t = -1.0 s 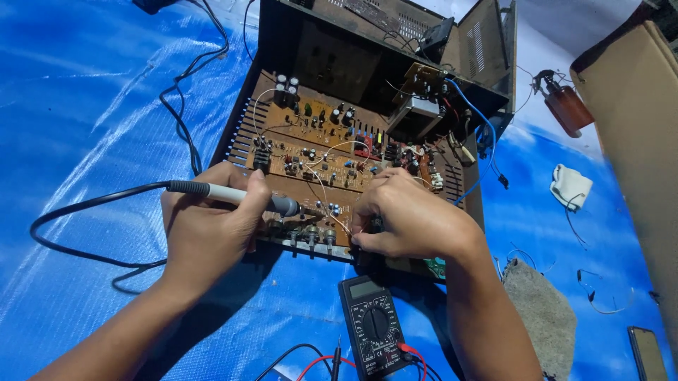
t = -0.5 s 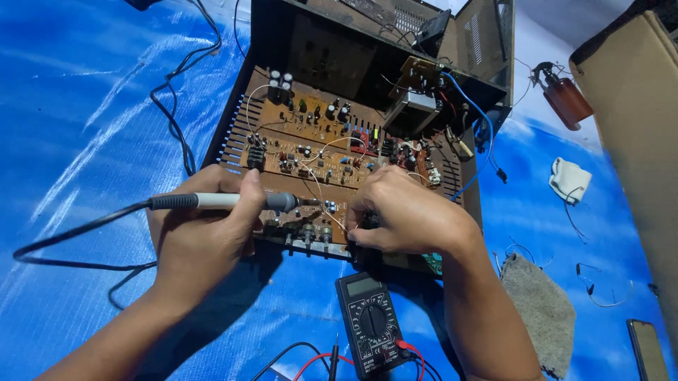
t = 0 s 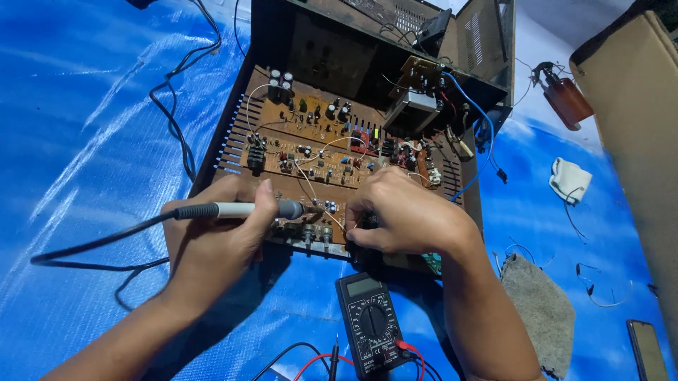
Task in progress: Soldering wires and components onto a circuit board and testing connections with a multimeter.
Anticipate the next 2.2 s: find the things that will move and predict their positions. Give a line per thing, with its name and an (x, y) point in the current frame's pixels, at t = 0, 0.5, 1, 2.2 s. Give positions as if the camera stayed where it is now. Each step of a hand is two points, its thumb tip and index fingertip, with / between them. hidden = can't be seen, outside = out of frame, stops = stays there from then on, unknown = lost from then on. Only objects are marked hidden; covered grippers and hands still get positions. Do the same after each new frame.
left hand: (270, 181)/(261, 210) (267, 182)/(258, 223) (267, 182)/(253, 227) (271, 185)/(256, 230)

